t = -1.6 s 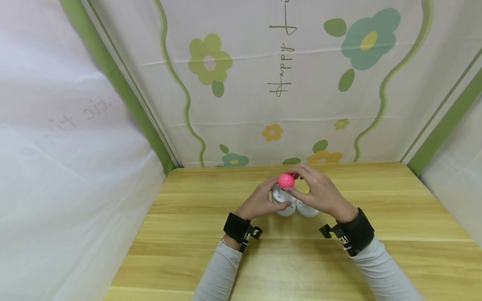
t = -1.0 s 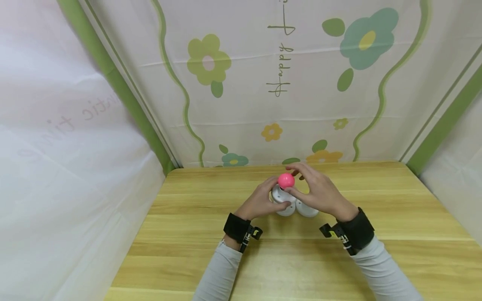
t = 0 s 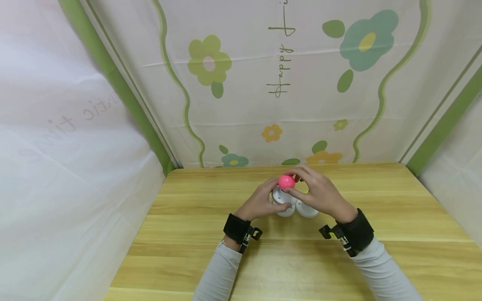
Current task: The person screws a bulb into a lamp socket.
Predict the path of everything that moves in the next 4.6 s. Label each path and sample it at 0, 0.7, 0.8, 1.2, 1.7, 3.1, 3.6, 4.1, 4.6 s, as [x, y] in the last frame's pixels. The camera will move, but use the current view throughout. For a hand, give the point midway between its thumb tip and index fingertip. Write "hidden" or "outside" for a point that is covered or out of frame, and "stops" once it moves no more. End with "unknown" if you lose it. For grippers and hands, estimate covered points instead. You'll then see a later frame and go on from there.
pink light bulb: [286, 182] [286, 184] [286, 184] [287, 183] [288, 182] [276, 185] [256, 184] [240, 185] [237, 193]
white lamp socket: [283, 195] [282, 196] [282, 196] [283, 196] [284, 196] [277, 199] [259, 195] [243, 197] [240, 202]
left hand: [293, 195] [291, 194] [292, 195] [293, 196] [295, 195] [277, 188] [258, 186] [240, 187] [238, 194]
right hand: [287, 185] [285, 185] [285, 186] [286, 185] [287, 187] [287, 188] [296, 188] [305, 192] [308, 194]

